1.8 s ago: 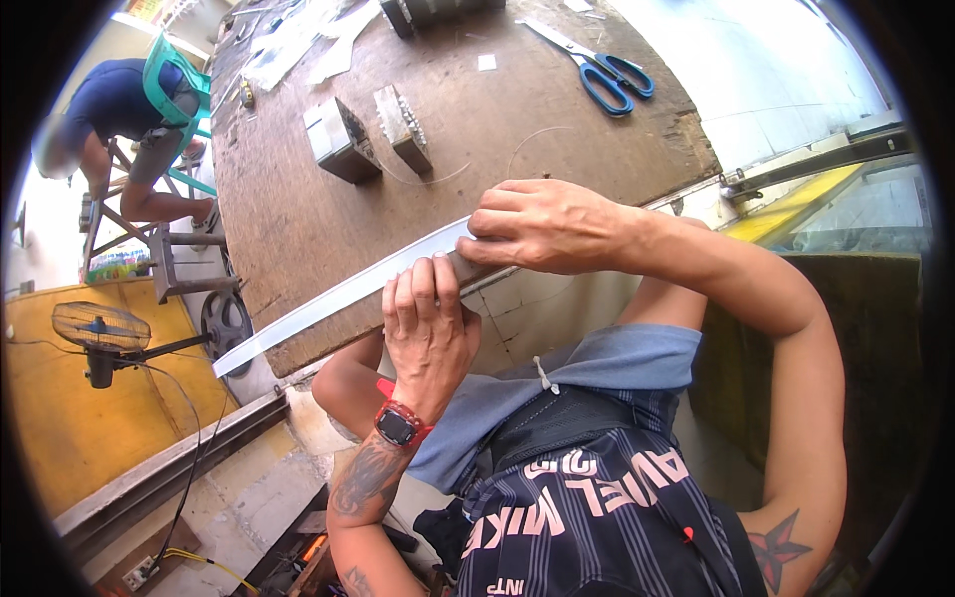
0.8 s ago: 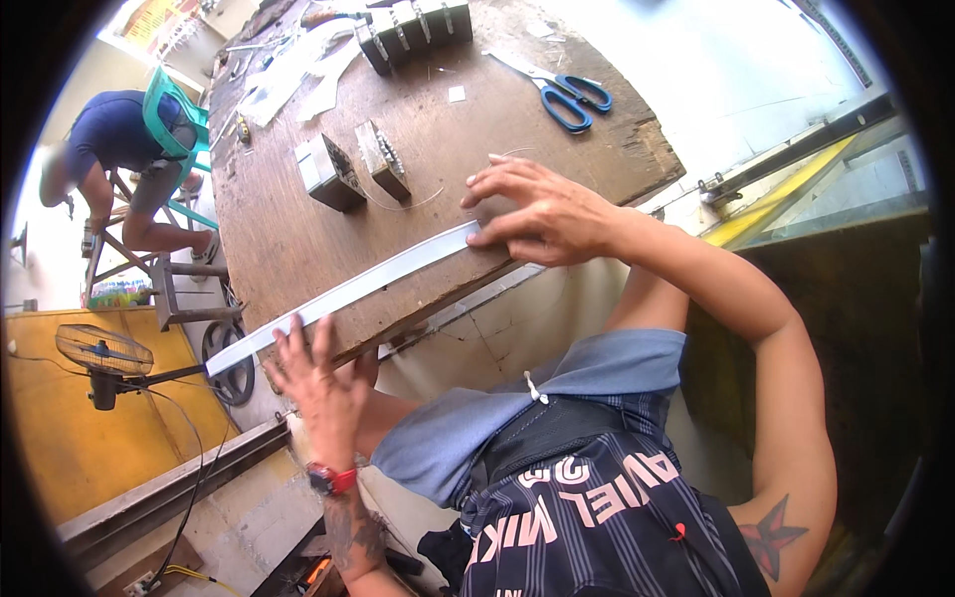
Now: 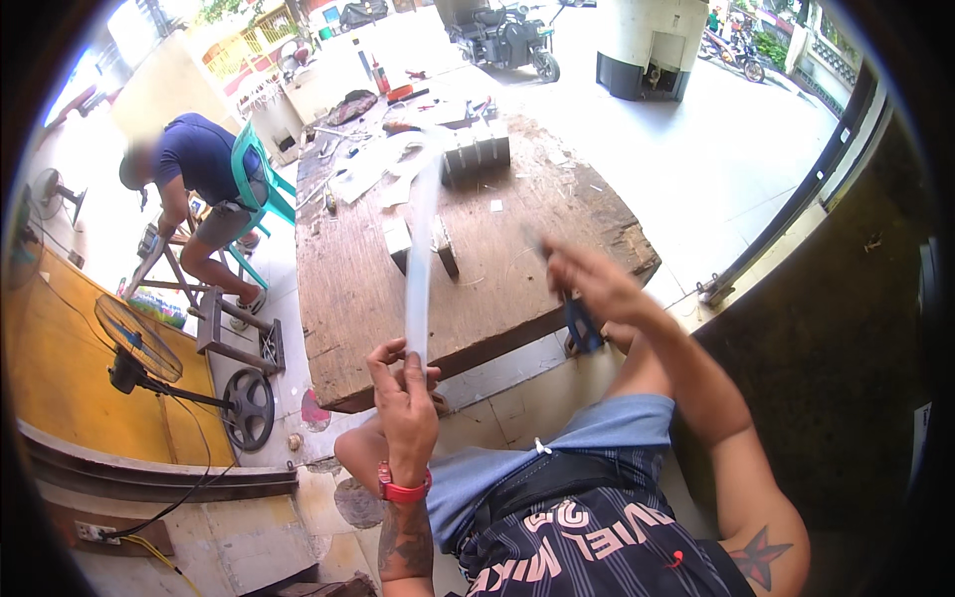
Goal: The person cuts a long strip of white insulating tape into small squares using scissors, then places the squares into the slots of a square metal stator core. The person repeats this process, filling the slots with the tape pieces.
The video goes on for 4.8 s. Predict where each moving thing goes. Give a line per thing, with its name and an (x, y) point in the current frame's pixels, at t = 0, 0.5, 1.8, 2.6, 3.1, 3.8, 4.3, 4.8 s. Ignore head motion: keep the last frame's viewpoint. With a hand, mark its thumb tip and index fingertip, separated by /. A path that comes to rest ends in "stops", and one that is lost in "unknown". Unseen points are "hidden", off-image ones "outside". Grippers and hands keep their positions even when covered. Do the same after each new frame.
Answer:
long white insulating strip: (421, 246) (549, 277) (438, 348) (498, 266) (476, 285) (438, 321) (416, 328) (494, 275)
blue-handled scissors: (571, 303) (522, 378) (577, 256) (524, 318) (502, 422) (483, 386) (599, 180) (496, 401)
left hand: (411, 357)/(401, 343) (444, 397)/(430, 382) (344, 459)/(341, 459) (442, 427)/(453, 420) (450, 401)/(458, 409) (402, 496)/(408, 502) (355, 496)/(371, 506) (445, 385)/(461, 392)
right hand: (550, 265)/(535, 237) (495, 350)/(478, 339) (550, 210)/(536, 200) (507, 283)/(490, 275) (471, 398)/(455, 398) (450, 354)/(436, 349) (584, 134)/(573, 129) (461, 388)/(447, 387)

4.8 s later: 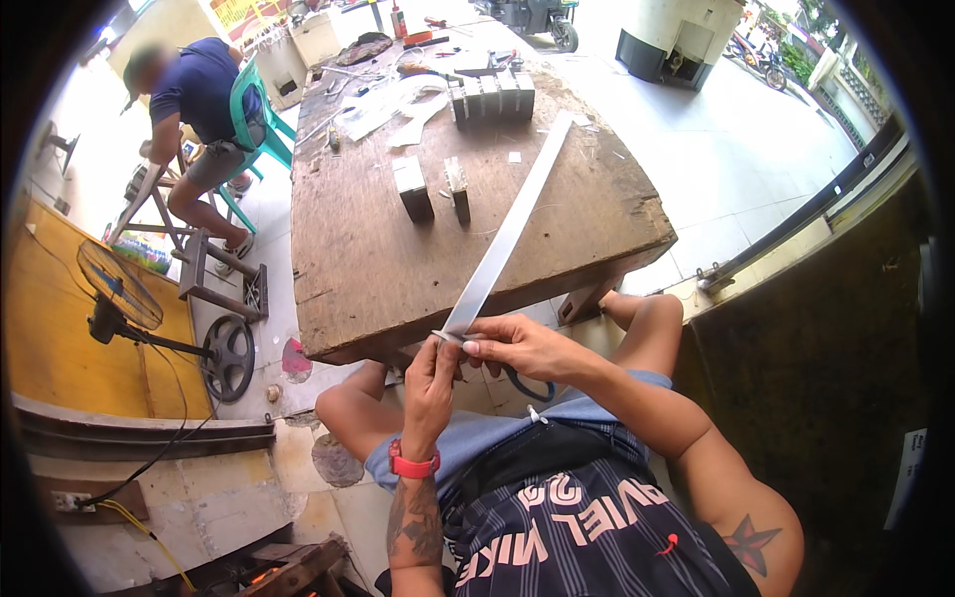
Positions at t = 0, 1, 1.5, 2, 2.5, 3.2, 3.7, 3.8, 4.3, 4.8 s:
long white insulating strip: (510, 227) (425, 249) (437, 240) (501, 280) (493, 271) (446, 341) (478, 310) (471, 288) (486, 300) (480, 300)
blue-handled scissors: (500, 363) (504, 322) (505, 301) (578, 114) (555, 256) (519, 341) (549, 256) (549, 244) (597, 205) (593, 209)
left hand: (447, 340)/(462, 349) (425, 381)/(447, 394) (439, 346)/(447, 362) (492, 446)/(489, 462) (353, 417)/(357, 386) (455, 305)/(457, 283) (462, 303)/(467, 308) (472, 311)/(477, 320) (478, 301)/(496, 312) (472, 304)/(492, 308)
right hand: (465, 345)/(448, 343) (563, 148)/(523, 121) (434, 320)/(421, 309) (515, 109)/(507, 99) (508, 324)/(464, 296) (463, 305)/(422, 300) (478, 276)/(450, 260) (485, 251)/(457, 238) (553, 191)/(549, 181) (608, 218)/(606, 196)

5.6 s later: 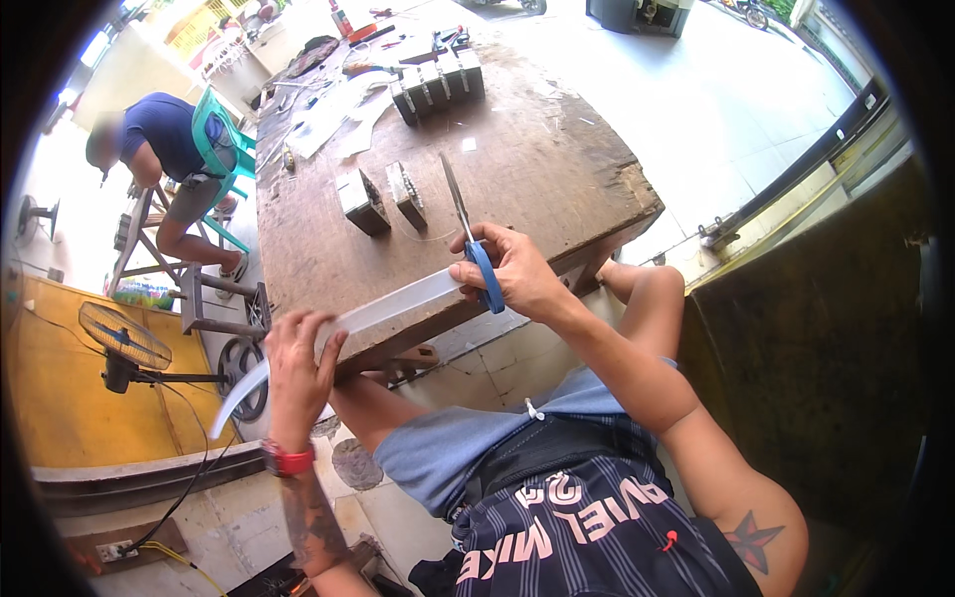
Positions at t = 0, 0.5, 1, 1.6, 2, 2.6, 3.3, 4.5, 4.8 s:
long white insulating strip: (340, 325) (360, 347) (326, 355) (340, 356) (338, 358) (338, 358) (328, 367) (332, 366) (323, 374)
blue-handled scissors: (473, 248) (464, 269) (481, 340) (482, 341) (482, 343) (475, 338) (481, 337) (474, 344) (474, 342)
left hand: (342, 333)/(332, 325) (402, 313)/(399, 295) (394, 291)/(390, 281) (403, 297)/(400, 287) (400, 294)/(392, 285) (408, 293)/(400, 283) (391, 294)/(385, 284) (401, 298)/(392, 287) (405, 298)/(398, 286)
right hand: (449, 272)/(452, 255) (445, 295)/(445, 274) (460, 367)/(471, 339) (461, 362)/(472, 345) (461, 367)/(471, 343) (453, 365)/(467, 337) (459, 360)/(472, 341) (455, 370)/(467, 347) (451, 369)/(465, 341)

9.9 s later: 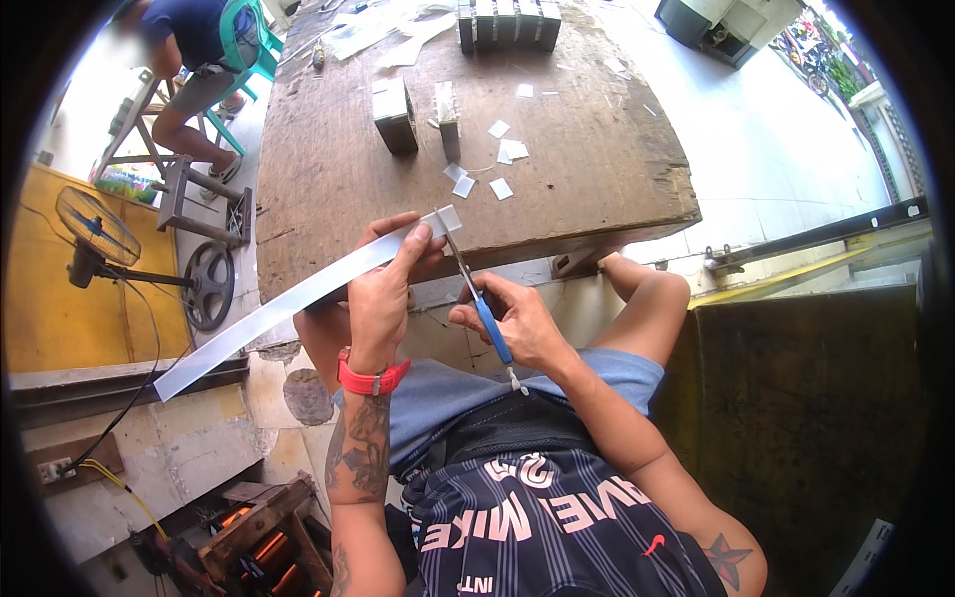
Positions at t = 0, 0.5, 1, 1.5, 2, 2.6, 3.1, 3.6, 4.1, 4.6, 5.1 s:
long white insulating strip: (298, 296) (294, 297) (292, 298) (296, 294) (295, 296) (453, 289) (350, 255) (316, 269) (311, 270) stops
blue-handled scissors: (477, 298) (477, 301) (478, 298) (479, 301) (481, 299) (591, 283) (579, 290) (486, 290) (480, 289) stops
left hand: (420, 231)/(410, 216) (414, 229)/(406, 215) (416, 230)/(409, 218) (416, 231)/(410, 217) (419, 233)/(412, 222) (443, 156)/(425, 155) (411, 171)/(401, 158) (411, 213)/(409, 200) (410, 218)/(409, 205) (409, 218)/(398, 206) (421, 222)/(411, 209)
right hand: (448, 321)/(462, 299) (448, 326)/(462, 298) (449, 321)/(463, 300) (451, 323)/(466, 300) (453, 320)/(468, 304) (559, 284)/(560, 279) (542, 302)/(549, 281) (454, 311)/(469, 290) (451, 311)/(465, 290) stops

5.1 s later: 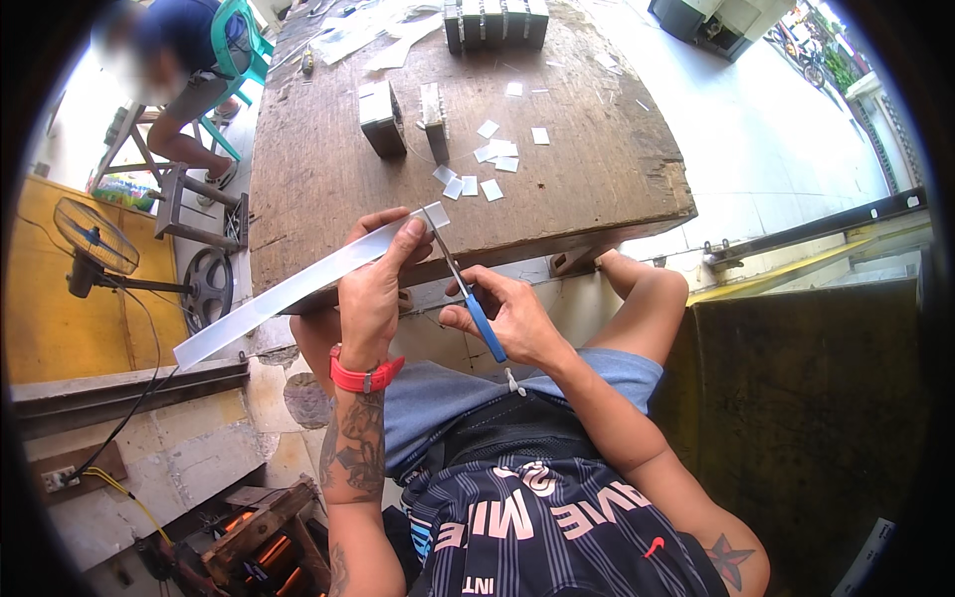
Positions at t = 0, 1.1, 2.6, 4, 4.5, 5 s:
long white insulating strip: (303, 282) (283, 264) (310, 187) stops
blue-handled scissors: (469, 296) (475, 299) (621, 146) stops
square stator core with white slot liners: (434, 122) (434, 122) (434, 122) (427, 268) (415, 262) (416, 265)
dark square stator core: (375, 121) (375, 121) (348, 153) stops
small white tape square: (540, 136) (540, 136) (557, 155) hidden hidden hidden
left hand: (410, 226)/(401, 212) (379, 231)/(376, 220) (321, 154)/(321, 151) (361, 279)/(385, 230) (350, 276)/(385, 224) (351, 270)/(399, 221)
right hand: (438, 318)/(453, 294) (451, 321)/(469, 281) (558, 163)/(557, 144) (480, 277)/(464, 257) (454, 286)/(455, 248) (505, 199)/(508, 195)

